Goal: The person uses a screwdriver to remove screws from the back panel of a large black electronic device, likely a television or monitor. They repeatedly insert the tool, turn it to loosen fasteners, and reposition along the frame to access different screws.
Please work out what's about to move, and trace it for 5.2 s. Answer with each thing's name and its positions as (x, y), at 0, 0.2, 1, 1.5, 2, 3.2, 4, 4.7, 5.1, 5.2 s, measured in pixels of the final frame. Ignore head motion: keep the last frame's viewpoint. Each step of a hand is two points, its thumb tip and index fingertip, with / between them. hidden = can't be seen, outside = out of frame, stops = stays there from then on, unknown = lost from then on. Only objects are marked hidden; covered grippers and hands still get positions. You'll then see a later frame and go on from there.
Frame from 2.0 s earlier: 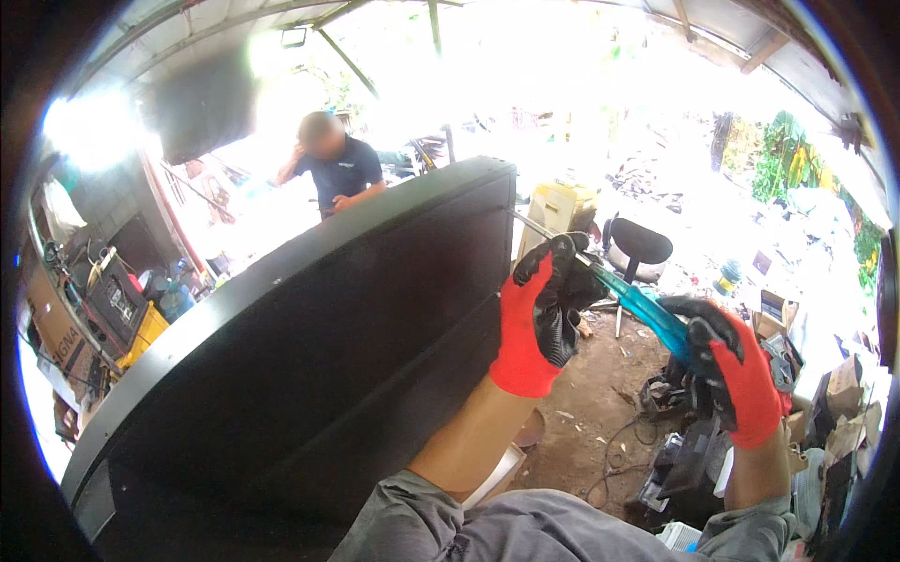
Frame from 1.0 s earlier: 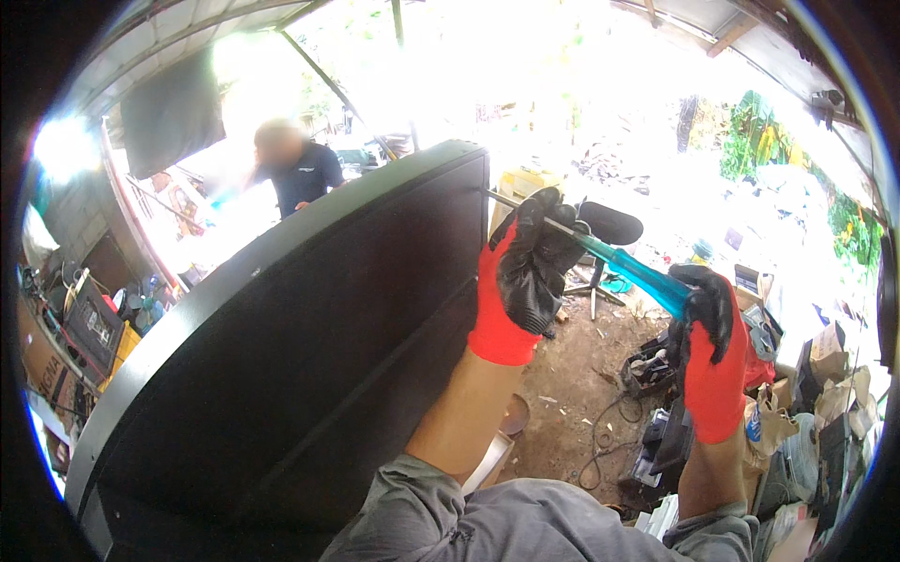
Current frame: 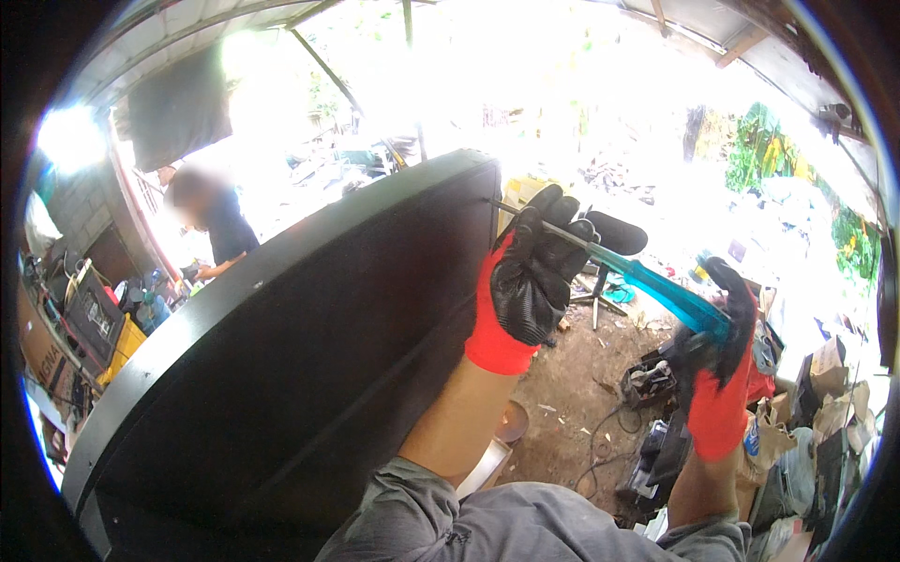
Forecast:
teal-handled screwdriver: (624, 267) (630, 266) (633, 266) (635, 264) (638, 262) (681, 339) (621, 530) (596, 554) (604, 485) (593, 475)
left hand: (516, 220)/(543, 190) (522, 217)/(549, 198) (510, 221)/(528, 197) (520, 218)/(535, 187) (521, 222)/(533, 188) (511, 228)/(531, 208) (590, 545)/(590, 540) (596, 537)/(595, 530) (578, 437)/(587, 442) (559, 426)/(574, 422)
right hand: (688, 336)/(699, 294) (692, 334)/(699, 299) (700, 329)/(715, 285) (705, 317)/(725, 268) (708, 321)/(719, 279) (725, 406)/(747, 379) outside/(614, 551) outside (627, 521)/(615, 505) (620, 509)/(609, 488)

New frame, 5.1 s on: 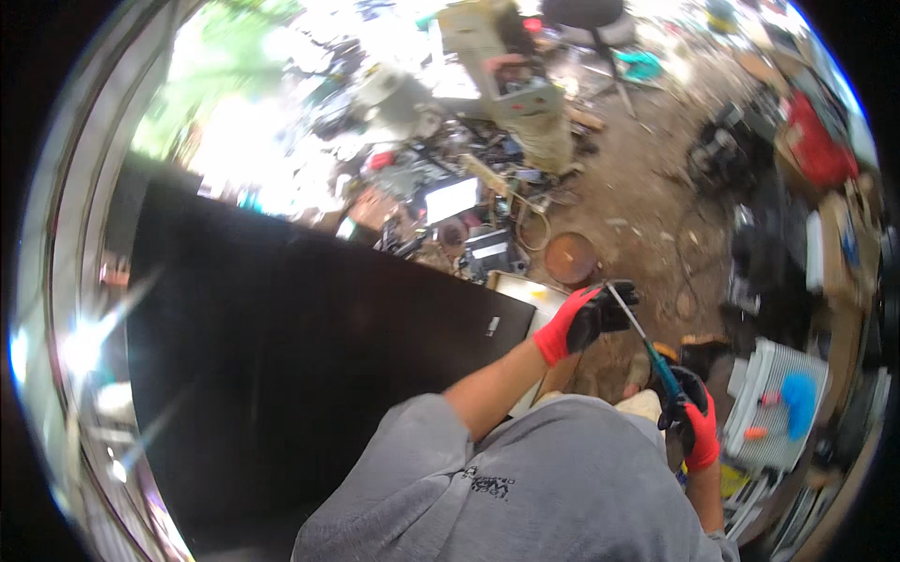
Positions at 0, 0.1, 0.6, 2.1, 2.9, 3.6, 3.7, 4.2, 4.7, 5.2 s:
teal-handled screwdriver: (651, 351) (621, 349) (428, 289) (383, 261) (387, 263) (363, 265) (378, 265) (378, 258) (364, 255) (369, 257)
left hand: (602, 288)/(623, 288) (548, 296)/(575, 280) (322, 259)/(338, 220) (136, 257)/(142, 284) (142, 250)/(147, 278) (333, 257)/(341, 235) (327, 237)/(343, 216) (322, 230)/(335, 209) (315, 231)/(328, 208) (131, 318)/(112, 309)
right hand: (684, 406)/(673, 375) (659, 399)/(649, 362) (513, 358)/(493, 295) (430, 288)/(435, 258) (442, 335)/(429, 284) (443, 325)/(393, 276) (422, 333)/(406, 274) (420, 276)/(429, 302) (423, 317)/(388, 251) (390, 286)/(416, 258)

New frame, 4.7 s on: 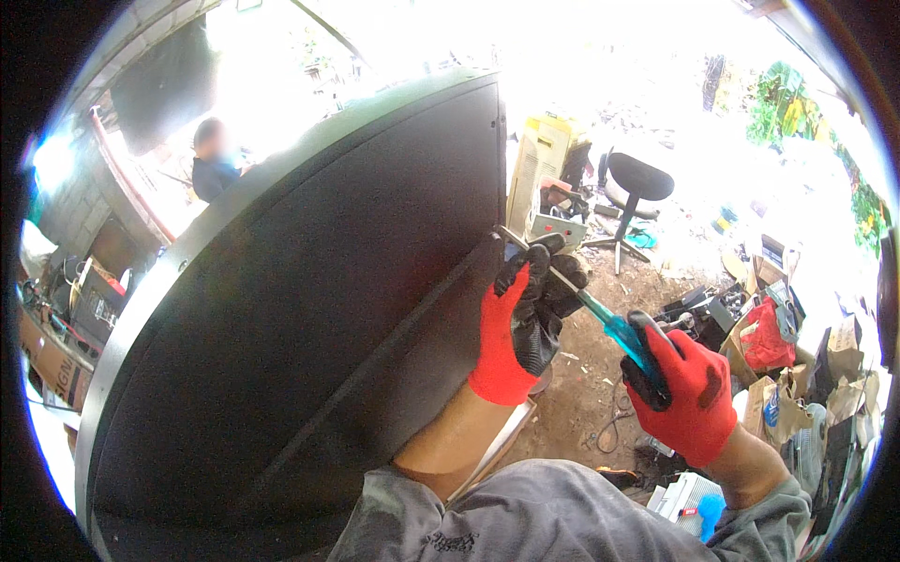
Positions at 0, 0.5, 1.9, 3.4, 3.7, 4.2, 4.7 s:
teal-handled screwdriver: (596, 309) (611, 315) (621, 313) (629, 324) (630, 318) (627, 313) (624, 305)
left hand: (530, 255)/(548, 246) (483, 141)/(415, 66) (510, 92)/(386, 117) (539, 263)/(556, 257) (539, 258)/(562, 245) (540, 259)/(558, 242) (532, 255)/(551, 237)
right hand: (634, 375)/(641, 320) (669, 346)/(635, 333) (657, 356)/(656, 334) (706, 365)/(701, 335) (689, 388)/(696, 359) (685, 375)/(691, 345) (676, 379)/(685, 339)

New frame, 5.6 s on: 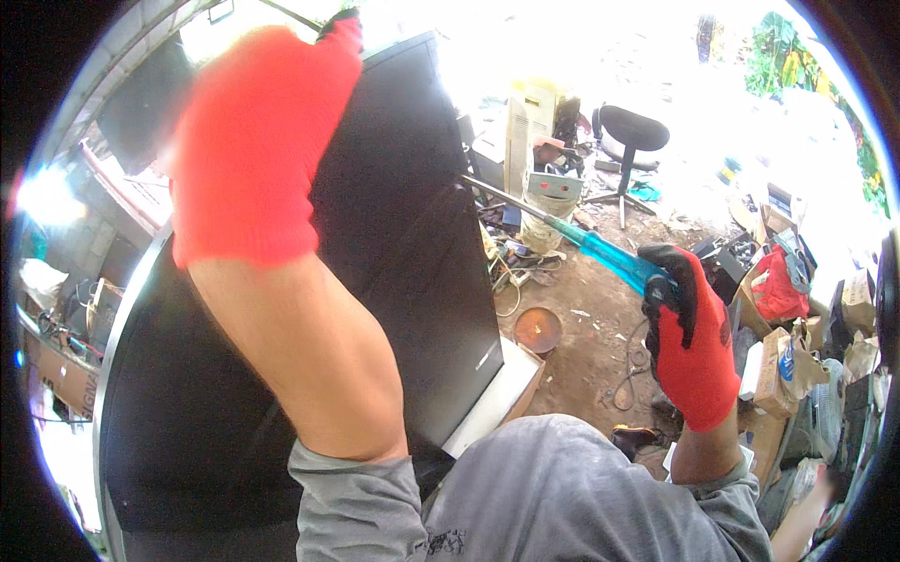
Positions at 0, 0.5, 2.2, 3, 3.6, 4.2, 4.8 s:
teal-handled screwdriver: (579, 239) (592, 230) hidden hidden hidden (604, 234) (592, 235)
left hand: (340, 20)/(279, 59) (364, 38)/(301, 85) (417, 48)/(393, 43) (342, 102)/(329, 114) (403, 84)/(382, 99) (373, 63)/(321, 98) (372, 72)/(334, 40)
right hand: (653, 296)/(655, 256) (659, 290)/(666, 254) (642, 277)/(646, 246) (591, 292)/(593, 267) (593, 283)/(589, 261) (678, 305)/(677, 275) (667, 328)/(677, 307)

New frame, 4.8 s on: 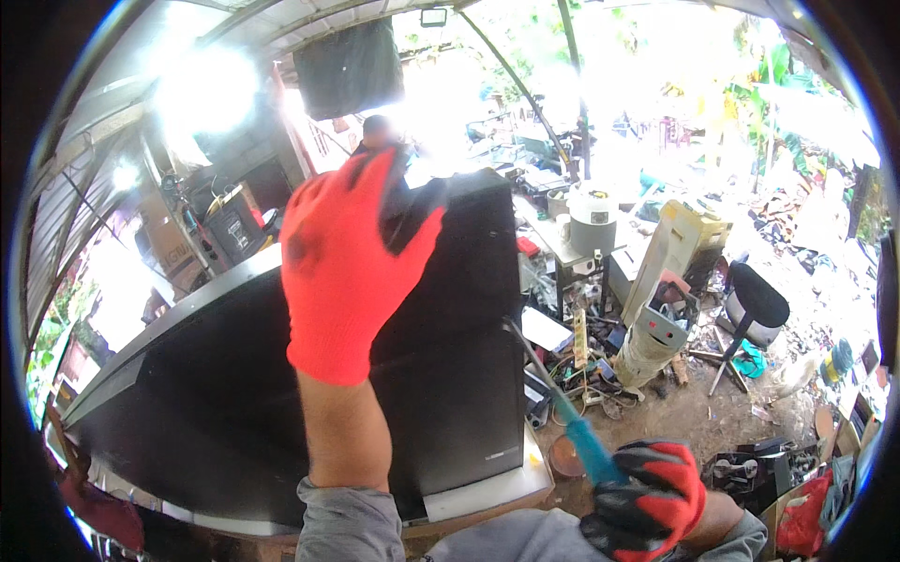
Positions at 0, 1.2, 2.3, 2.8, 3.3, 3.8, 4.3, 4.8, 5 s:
teal-handled screwdriver: (571, 416) (534, 431) (534, 410) (527, 421) (532, 430) (532, 426) (550, 424) (546, 439) (538, 446)
left hand: (422, 217)/(399, 181) (515, 407)/(518, 387) (522, 380)/(510, 374) (483, 351)/(470, 345) (484, 340)/(477, 330) (477, 343)/(473, 330) (481, 344)/(484, 333) (495, 348)/(496, 332) (486, 357)/(485, 339)
right hand: (592, 526)/(593, 516) (612, 540)/(603, 538) (626, 514)/(610, 538) (625, 524)/(604, 548) (623, 533)/(590, 555) (636, 522)/(603, 543) (662, 522)/(639, 547) (647, 558)/outside outside

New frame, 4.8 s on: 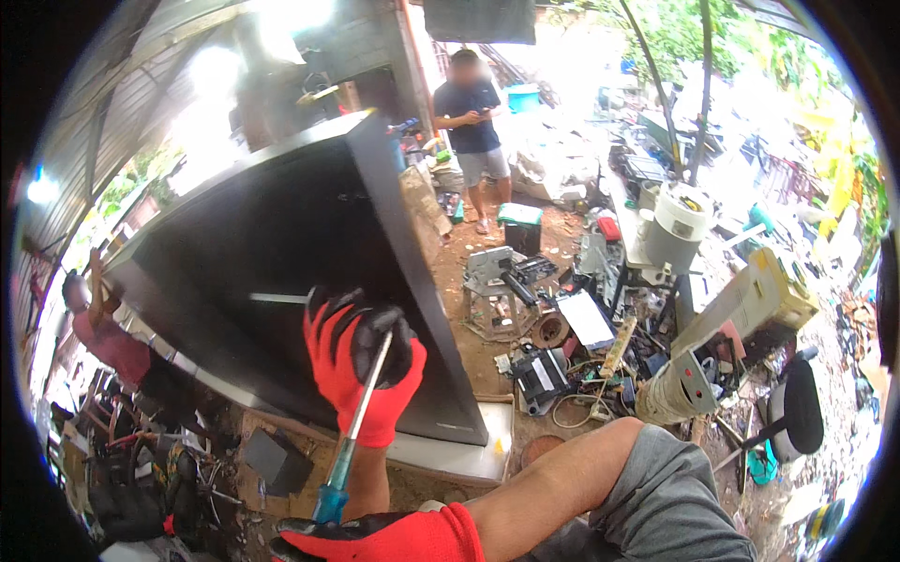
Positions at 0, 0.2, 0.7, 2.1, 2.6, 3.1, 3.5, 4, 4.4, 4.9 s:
teal-handled screwdriver: (342, 464) (342, 464) (379, 471) hidden (605, 428) (582, 389) (561, 356) (533, 314) hidden hidden
left hand: (400, 333)/(392, 317) (381, 339)/(380, 319) (411, 346)/(391, 323) (429, 473)/(424, 450) (517, 492)/(509, 471) (458, 488)/(448, 474) (439, 535)/(435, 537) outside outside (440, 557)/(434, 561)
right hand: outside outside outside (447, 545)/(414, 512) (670, 396)/(670, 380) (635, 332)/(631, 299) (514, 312)/(504, 279) (504, 273)/(497, 262) unknown

